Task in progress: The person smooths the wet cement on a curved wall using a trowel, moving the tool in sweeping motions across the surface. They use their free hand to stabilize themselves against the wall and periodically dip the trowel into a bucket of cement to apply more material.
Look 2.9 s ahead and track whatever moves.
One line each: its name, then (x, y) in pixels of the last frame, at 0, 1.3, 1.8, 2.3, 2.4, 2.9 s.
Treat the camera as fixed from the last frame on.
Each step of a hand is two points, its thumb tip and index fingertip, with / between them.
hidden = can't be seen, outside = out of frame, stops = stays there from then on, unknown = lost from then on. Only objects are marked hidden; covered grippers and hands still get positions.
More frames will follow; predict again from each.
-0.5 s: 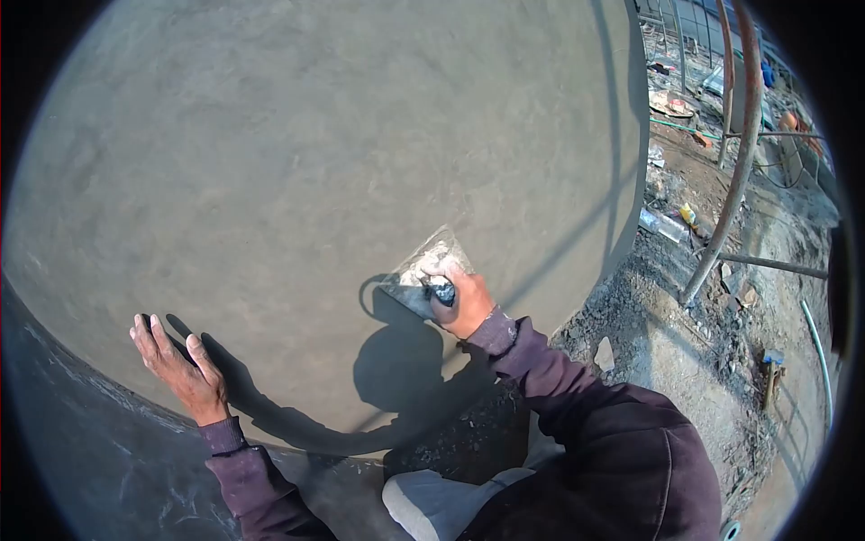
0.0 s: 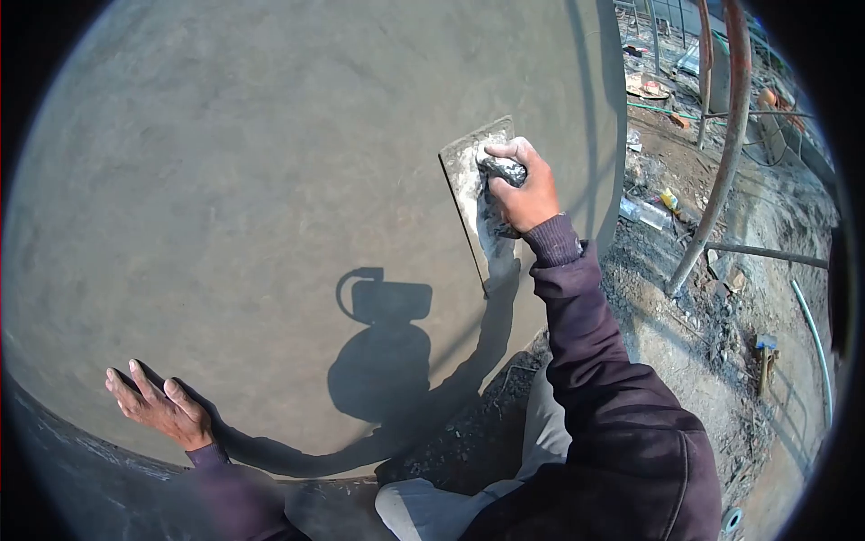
cement-covered rectangular trowel: (488, 197) (411, 269) (473, 250) (371, 295) (410, 322) (427, 289)
right hand: (485, 196)/(477, 165) (441, 268)/(429, 241) (470, 246)/(473, 224) (409, 300)/(397, 268) (427, 319)/(415, 296) (419, 304)/(417, 279)

